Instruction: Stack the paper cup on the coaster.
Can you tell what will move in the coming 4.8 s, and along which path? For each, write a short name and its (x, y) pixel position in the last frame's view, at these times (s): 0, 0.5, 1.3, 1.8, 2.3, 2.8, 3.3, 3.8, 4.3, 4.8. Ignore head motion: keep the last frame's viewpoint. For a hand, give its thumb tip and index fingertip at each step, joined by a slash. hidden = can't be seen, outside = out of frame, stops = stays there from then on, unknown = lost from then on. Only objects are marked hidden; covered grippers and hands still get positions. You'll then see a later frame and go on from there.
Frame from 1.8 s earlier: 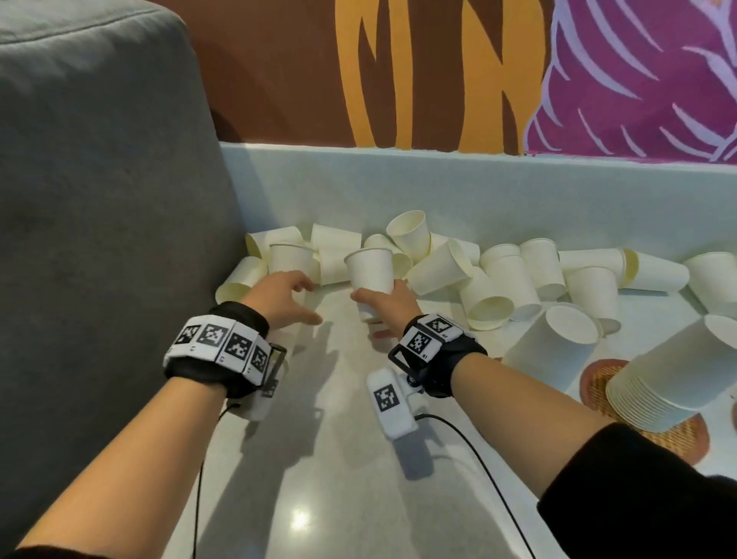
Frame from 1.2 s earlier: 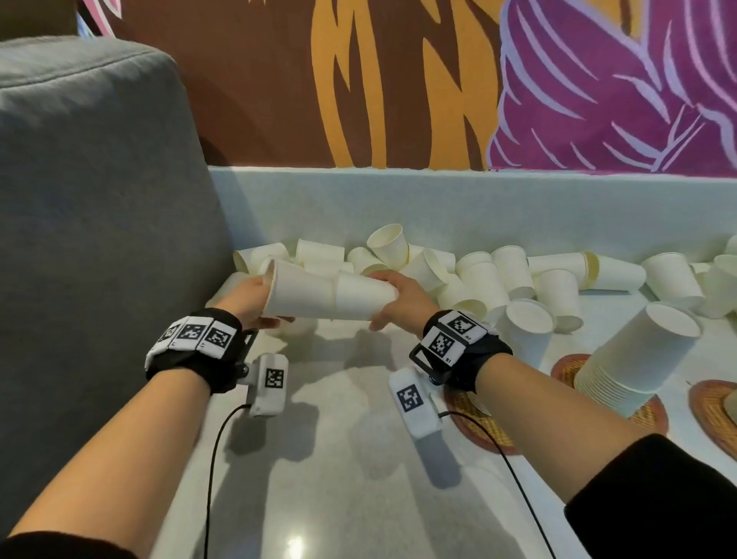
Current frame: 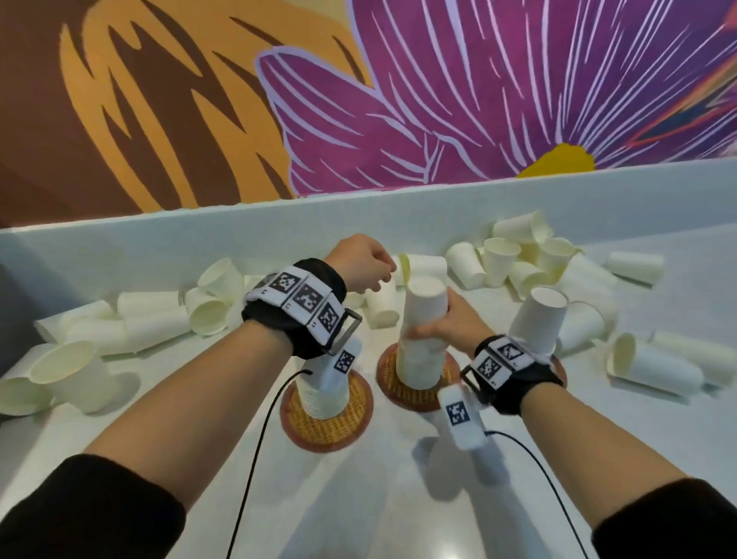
white paper cup: hidden hidden (312, 254) (330, 264) (344, 241) (392, 219) (455, 223) (517, 263) (528, 320) (522, 315)
white paper cup: hidden hidden hidden (279, 324) (300, 192) (375, 198) hidden hidden hidden hidden
white paper cup: (653, 365) (653, 365) (653, 365) (653, 365) (653, 365) (653, 365) (653, 365) (653, 365) (653, 365) (633, 370)
white paper cup: (579, 326) (579, 326) (579, 326) (579, 326) (579, 326) (579, 326) (579, 326) (579, 326) (579, 326) (596, 313)
left hand: (386, 265)/(396, 269) (303, 297)/(300, 286) (300, 238)/(305, 251) (281, 350)/(268, 317) (328, 211)/(319, 201) (389, 189)/(373, 183) (463, 240)/(461, 288) (516, 271)/(511, 261) (564, 302)/(564, 291) (635, 291)/(629, 286)
right hand: (402, 332)/(416, 293) (418, 265)/(406, 273) (306, 289)/(319, 254) (335, 295)/(340, 258) (336, 281)/(346, 237) (392, 252)/(401, 222) (444, 214)/(464, 182) (511, 275)/(529, 246) (522, 333)/(538, 302) (627, 353)/(618, 309)

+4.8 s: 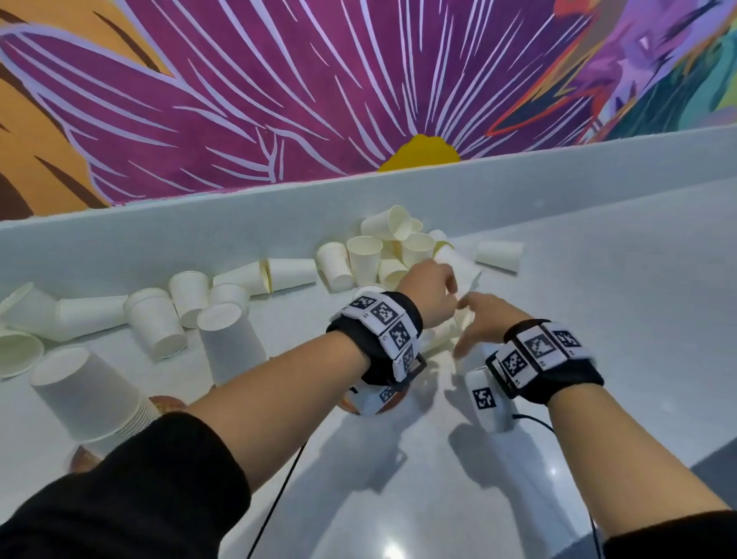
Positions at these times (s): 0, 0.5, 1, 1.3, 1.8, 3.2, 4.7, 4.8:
white paper cup: (484, 363) (469, 369) (460, 309) (450, 300) (443, 329) hidden hidden hidden
white paper cup: (435, 311) (445, 297) (456, 281) (447, 279) (449, 295) hidden hidden hidden
white paper cup: (530, 345) (530, 345) (530, 345) (522, 347) (508, 350) (332, 240) hidden hidden
left hand: (451, 291)/(451, 284) (443, 354)/(446, 315) (452, 248)/(433, 265) (468, 280)/(431, 292) (471, 296)/(432, 297) (295, 229)/(308, 252) outside outside
right hand: (456, 353)/(458, 305) (465, 389)/(468, 342) (437, 329)/(457, 295) (424, 319)/(437, 280) (500, 354)/(523, 342) (305, 226)/(357, 205) outside outside

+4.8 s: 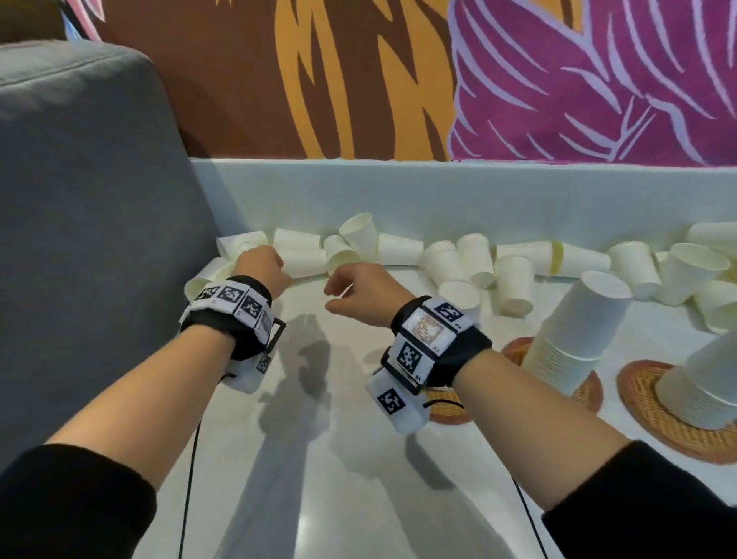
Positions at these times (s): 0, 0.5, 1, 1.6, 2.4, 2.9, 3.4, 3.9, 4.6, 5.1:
white paper cup: hidden (303, 271) (354, 285) (361, 286) (353, 279) (353, 291) (360, 276) (355, 270) (486, 263) (455, 304)
white paper cup: (359, 235) (359, 235) (359, 235) (345, 266) hidden hidden hidden hidden hidden hidden
white paper cup: hidden (245, 255) (245, 255) (245, 255) (242, 260) (315, 251) (317, 224) hidden hidden hidden
left hand: (284, 275)/(281, 266) (308, 244)/(310, 265) (346, 270)/(344, 249) (315, 250)/(331, 243) (305, 277)/(291, 249) (300, 232)/(303, 229) (345, 251)/(352, 254) (345, 239)/(352, 252) (434, 256)/(449, 258) (416, 296)/(422, 300)
right hand: (328, 303)/(327, 293) (295, 300)/(325, 266) (345, 314)/(375, 293) (356, 308)/(382, 278) (341, 305)/(370, 280) (343, 318)/(368, 288) (343, 300)/(375, 272) (345, 298)/(372, 253) (435, 275)/(491, 244) (426, 293)/(470, 266)

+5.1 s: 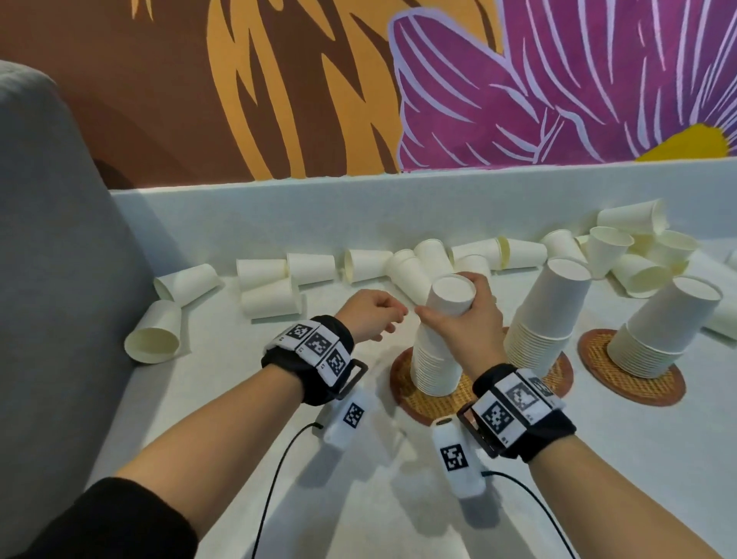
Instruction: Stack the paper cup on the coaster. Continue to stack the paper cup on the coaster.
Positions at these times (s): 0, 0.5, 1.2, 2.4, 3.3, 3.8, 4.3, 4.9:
white paper cup: (272, 299) (285, 290) (326, 274) (483, 223) (460, 301) stops
white paper cup: (187, 285) (187, 285) (187, 285) (187, 285) (187, 285) (187, 285) (251, 280) (258, 271)
left hand: (400, 307)/(406, 310) (292, 314)/(278, 268) (249, 271)/(235, 263) (441, 217)/(454, 232) (261, 303)/(257, 308) (174, 306)/(183, 301) (223, 273)/(223, 253) (230, 250)/(216, 236)
right hand: (416, 302)/(452, 270) (319, 299)/(332, 257) (310, 293)/(340, 287) (460, 171)/(484, 163) (332, 290)/(325, 293) (305, 296)/(304, 276) (319, 288)/(316, 262) (317, 293)/(314, 267)

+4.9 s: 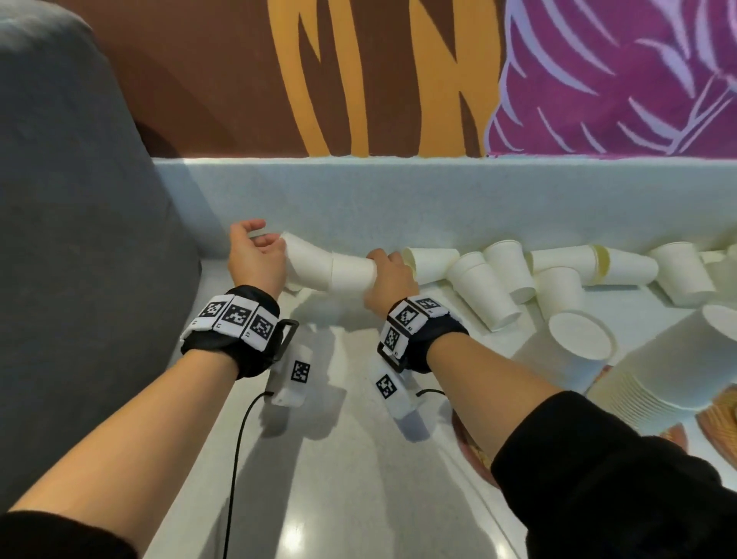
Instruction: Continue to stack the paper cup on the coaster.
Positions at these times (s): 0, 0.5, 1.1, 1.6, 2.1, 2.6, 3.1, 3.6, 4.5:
white paper cup: (352, 274) (402, 210) outside outside outside stops
white paper cup: (185, 319) (185, 319) (185, 319) (185, 319) (185, 319) (185, 319) hidden hidden (335, 250)
white paper cup: (432, 264) (432, 264) (432, 264) (432, 264) (432, 264) (432, 264) (432, 264) (439, 259) (378, 261)
left hand: (276, 240)/(263, 222) (347, 197)/(353, 198) outside outside outside (699, 236)/(724, 242) (295, 303)/(302, 285) (258, 294)/(281, 269) (309, 255)/(320, 254)
right hand: (369, 295)/(368, 264) (402, 211)/(461, 153) outside outside outside (722, 201)/(703, 196) (380, 289)/(388, 279) (401, 289)/(403, 263) (370, 286)/(373, 242)

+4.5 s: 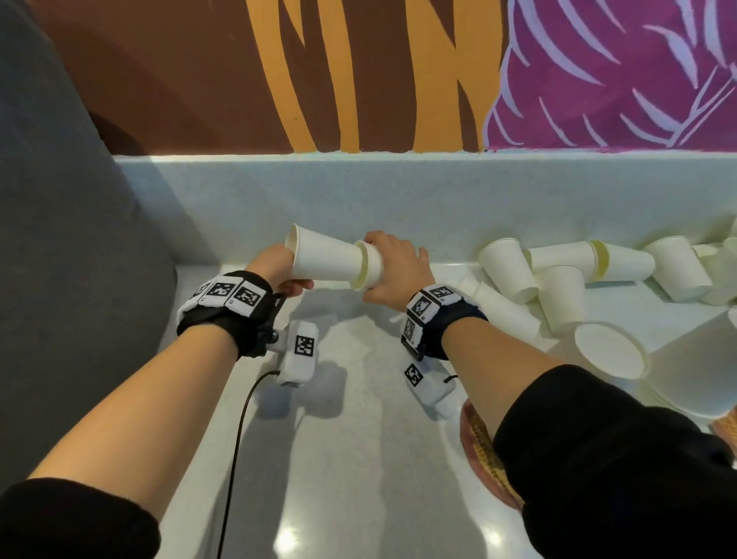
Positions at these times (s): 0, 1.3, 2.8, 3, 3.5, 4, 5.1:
white paper cup: (371, 264) (423, 248) outside outside outside stops
left hand: (296, 261)/(308, 259) (321, 217)/(327, 220) outside outside outside outside outside
right hand: (363, 293)/(365, 244) (414, 268)/(444, 219) outside outside outside outside outside

